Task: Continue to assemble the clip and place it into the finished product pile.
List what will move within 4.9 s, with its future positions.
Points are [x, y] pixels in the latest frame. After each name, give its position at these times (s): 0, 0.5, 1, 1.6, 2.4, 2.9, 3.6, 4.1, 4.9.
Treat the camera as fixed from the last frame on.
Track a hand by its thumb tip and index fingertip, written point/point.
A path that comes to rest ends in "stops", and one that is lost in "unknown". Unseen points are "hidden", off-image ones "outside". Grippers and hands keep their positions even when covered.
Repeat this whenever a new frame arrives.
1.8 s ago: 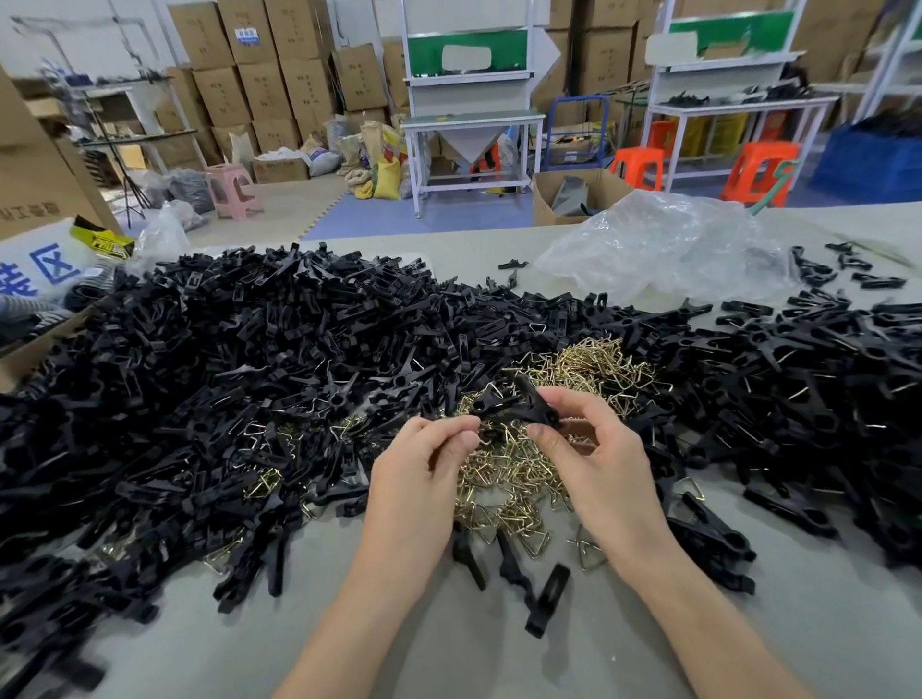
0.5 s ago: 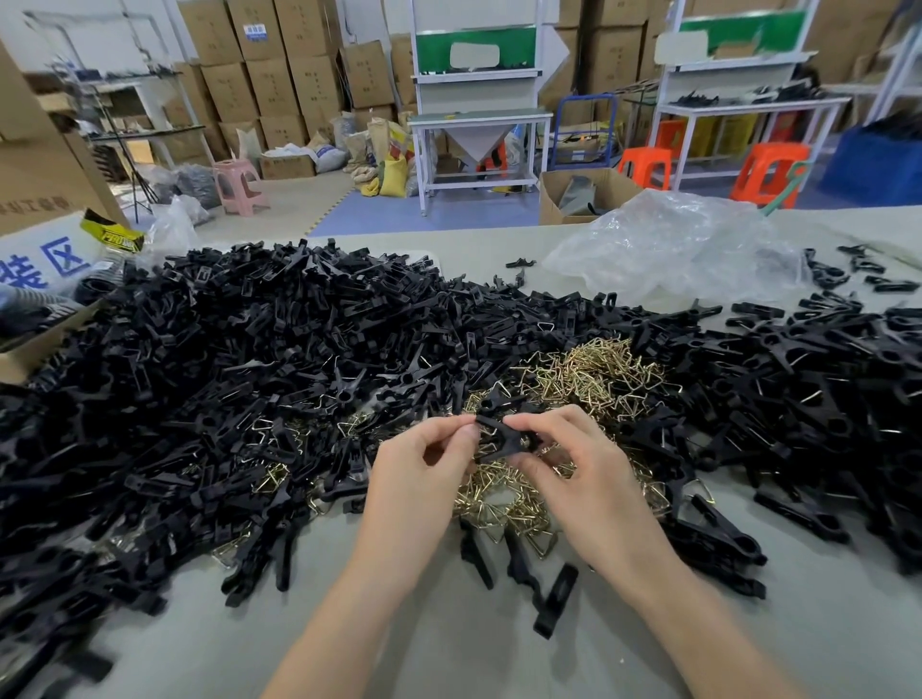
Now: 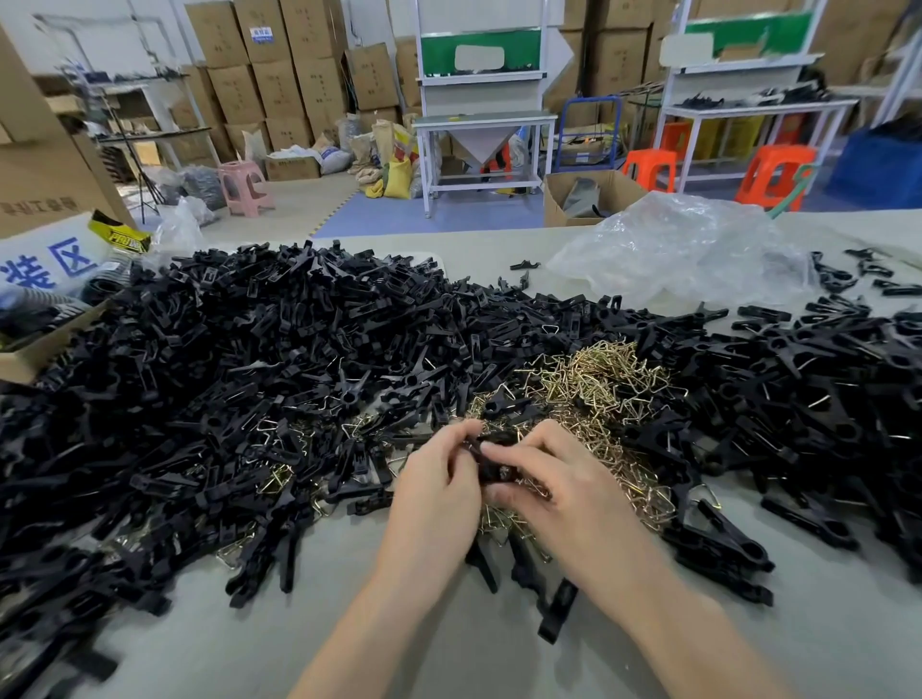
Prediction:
black plastic clip: [491, 458] [482, 494] [489, 517] [495, 515] [494, 519] [481, 498] hidden hidden hidden
black plastic clip half: hidden hidden hidden hidden hidden hidden hidden [400, 418] [515, 438]
left hand: [462, 446]/[492, 422] [490, 470]/[510, 420] [490, 413]/[534, 454] [497, 418]/[533, 444] [500, 414]/[543, 436] [474, 409]/[527, 431] [391, 437]/[378, 408] [375, 430]/[375, 410] [455, 416]/[468, 418]
right hand: [488, 492]/[480, 445] [458, 503]/[463, 479] [446, 527]/[461, 515] [456, 522]/[469, 508] [461, 519]/[478, 507] [456, 504]/[462, 481] [704, 310]/[687, 313] [547, 435]/[533, 399] [503, 448]/[492, 415]

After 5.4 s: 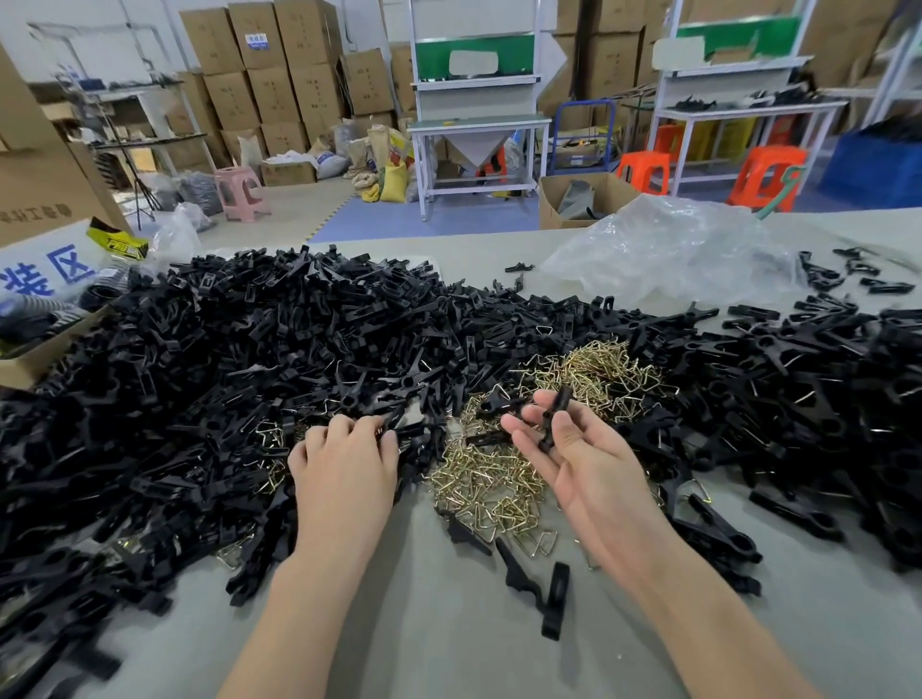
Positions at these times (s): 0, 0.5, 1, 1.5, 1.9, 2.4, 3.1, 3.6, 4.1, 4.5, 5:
black plastic clip half: [555, 415] [528, 416] [520, 419] [520, 419] [525, 419] [529, 416] [572, 396] [545, 407] [500, 439] [497, 446] [497, 447]
black plastic clip half: [390, 422] [494, 408] [497, 415] [498, 416] [502, 416] [518, 413] [562, 386] [538, 392] [498, 423] stops
left hand: [384, 431]/[375, 421] [476, 418]/[504, 414] [481, 424]/[505, 416] [493, 432]/[519, 421] [503, 437]/[520, 424] [510, 447]/[520, 419] [542, 506]/[526, 479] [470, 427]/[473, 431] [456, 420]/[471, 408] [471, 424]/[476, 432] [462, 422]/[465, 433]
right hand: [554, 420]/[527, 402] [524, 429]/[513, 405] [516, 430]/[507, 402] [520, 431]/[509, 405] [517, 433]/[514, 409] [518, 428]/[503, 410] [557, 413]/[546, 392] [534, 426]/[528, 390] [500, 458]/[492, 407] [495, 465]/[493, 404] [494, 466]/[492, 406]

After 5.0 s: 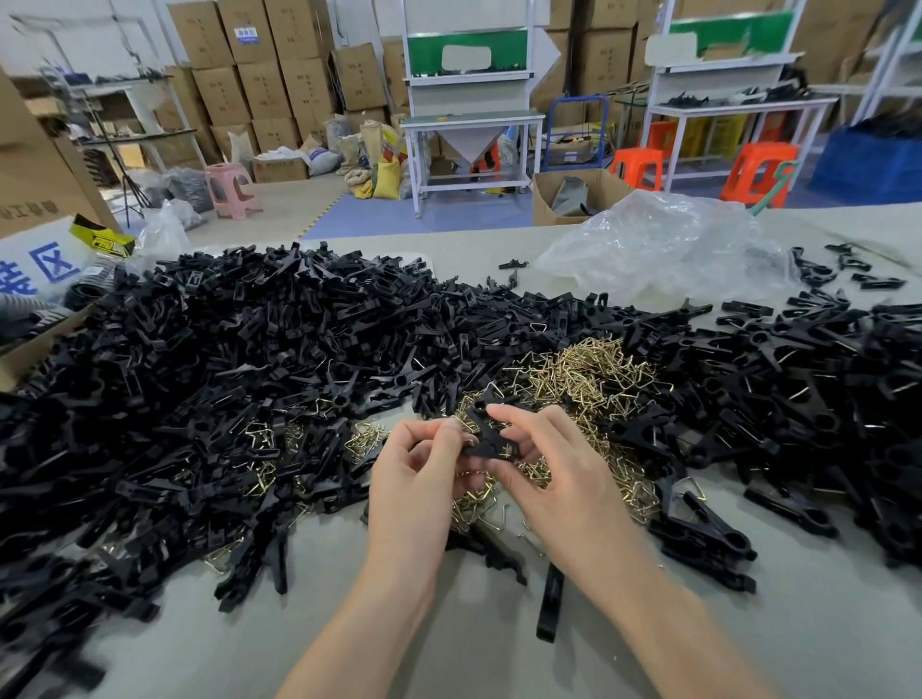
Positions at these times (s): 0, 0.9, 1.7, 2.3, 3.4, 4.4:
black plastic clip half: [491, 447] [499, 451] [491, 428] [519, 451] [516, 480] hidden
left hand: [455, 421]/[458, 433] [480, 441]/[478, 458] [507, 442]/[520, 431] [523, 468]/[546, 452] [516, 428]/[541, 456] [520, 451]/[541, 483]
right hand: [488, 466]/[485, 405] [512, 458]/[483, 421] [506, 432]/[473, 419] [494, 454]/[502, 448] [482, 482]/[484, 473] [498, 493]/[480, 406]

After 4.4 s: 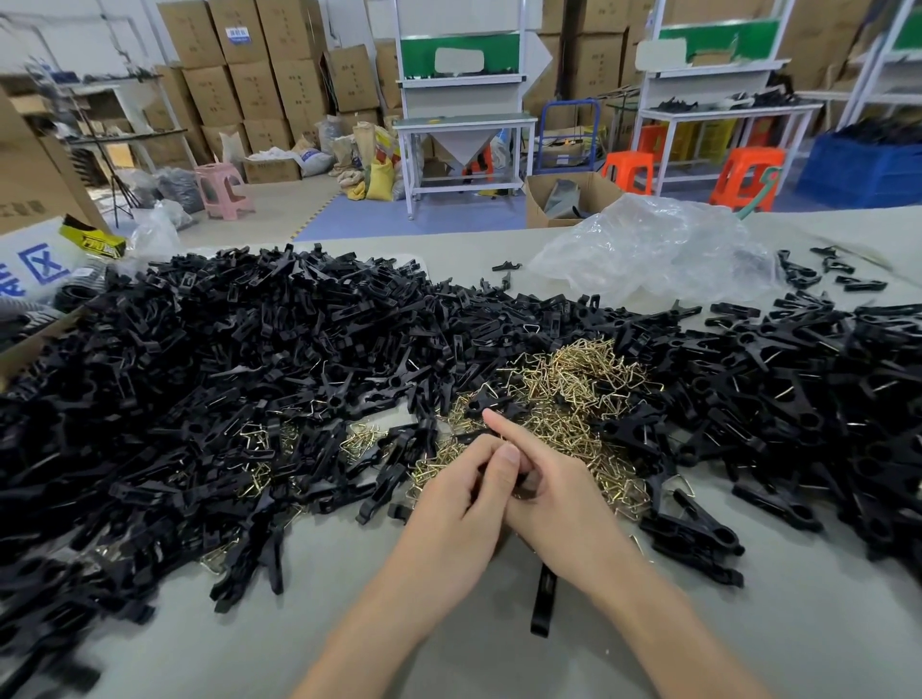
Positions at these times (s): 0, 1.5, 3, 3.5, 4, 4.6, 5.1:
black plastic clip half: hidden hidden [519, 411] [513, 429] [511, 433] [506, 435] [524, 413]
black plastic clip half: hidden hidden [409, 400] [493, 419] [497, 424] [498, 421] [518, 400]
left hand: [514, 450]/[534, 481] [440, 389]/[426, 369] [414, 407]/[416, 382] [482, 433]/[496, 409] [484, 442]/[505, 425] [461, 437]/[472, 408] [479, 460]/[468, 459]
right hand: [493, 491]/[474, 406] [532, 426]/[509, 403] [505, 418]/[517, 419] [494, 436]/[498, 429] [500, 432]/[492, 389] [516, 428]/[507, 404] [544, 413]/[535, 385]

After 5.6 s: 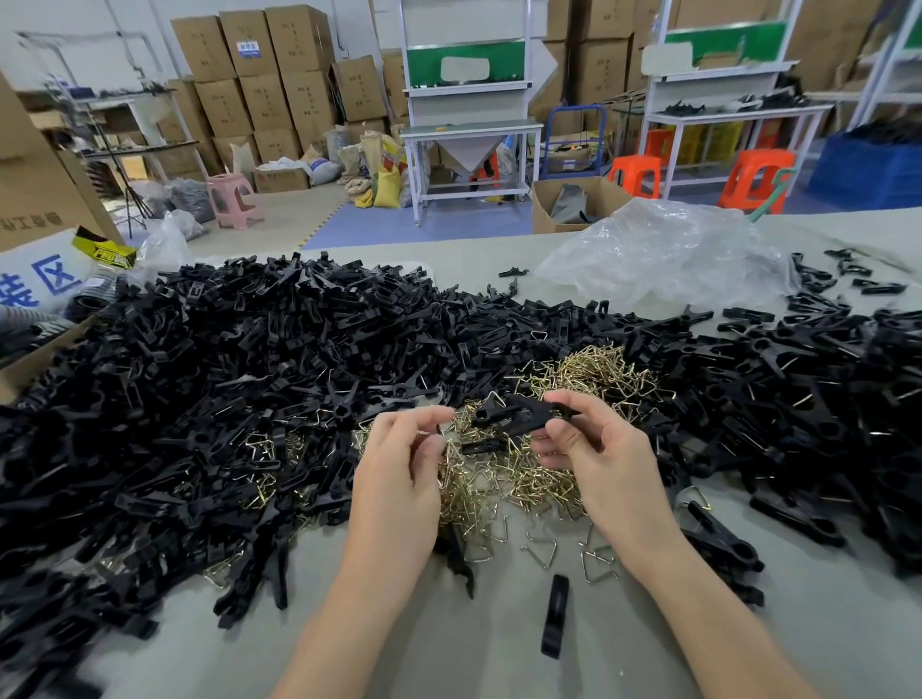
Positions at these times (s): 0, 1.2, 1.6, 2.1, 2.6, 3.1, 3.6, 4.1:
black plastic clip half: [532, 422] [503, 449] [501, 456] [497, 454] [502, 446] [501, 457] [499, 473] [504, 467]
black plastic clip half: [526, 408] [495, 434] [495, 442] [492, 440] [494, 433] [487, 442] hidden hidden
brass wire spring: [438, 429] [475, 454] [476, 459] [473, 448] [482, 442] hidden hidden hidden
left hand: [435, 437]/[462, 418] [470, 443]/[455, 389] [468, 446]/[459, 391] [459, 442]/[456, 396] [474, 433]/[495, 421] [494, 448]/[517, 429] [508, 480]/[522, 451] [525, 480]/[542, 455]
right hand: [552, 423]/[543, 394] [516, 442]/[499, 419] [511, 450]/[494, 428] [506, 450]/[491, 425] [514, 443]/[493, 426] [509, 461]/[486, 428] [495, 493]/[482, 449] [487, 488]/[489, 467]

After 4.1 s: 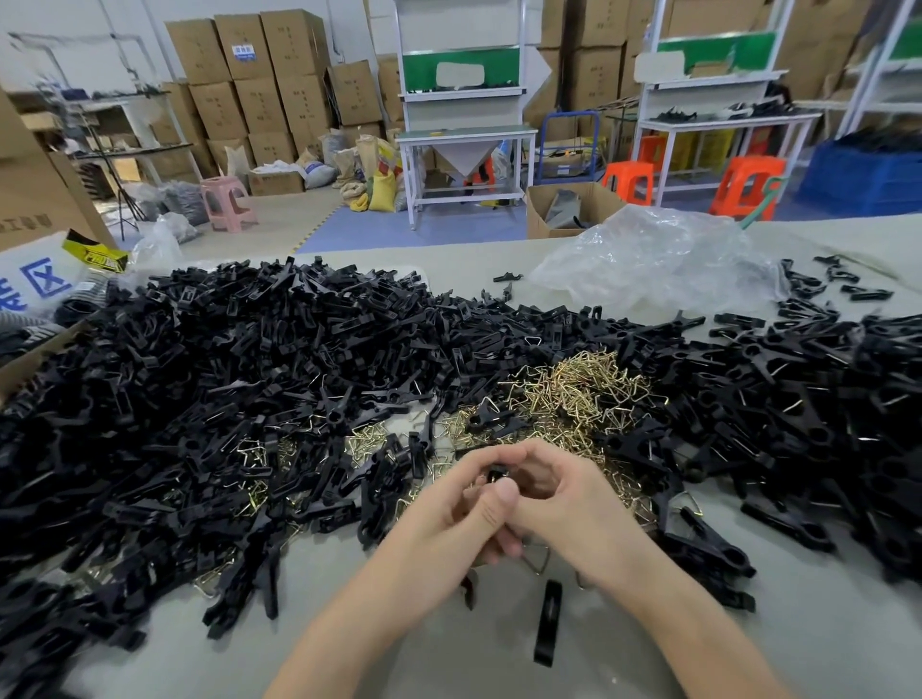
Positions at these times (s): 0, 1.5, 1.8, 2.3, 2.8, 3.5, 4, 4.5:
black plastic clip half: [497, 474] [524, 484] [525, 491] [525, 490] [521, 485] hidden hidden hidden
left hand: [517, 488]/[535, 463] [506, 465]/[547, 479] [513, 461]/[553, 490] [512, 452]/[548, 494] [508, 453]/[542, 482] [416, 447]/[429, 433] [434, 464]/[436, 441] [437, 456]/[439, 455]
right hand: [480, 495]/[482, 474] [478, 480]/[490, 476] [475, 491]/[479, 468] [484, 482]/[461, 443] [479, 473]/[465, 428] [857, 251]/[755, 270] [508, 471]/[485, 442] [507, 476]/[484, 462]

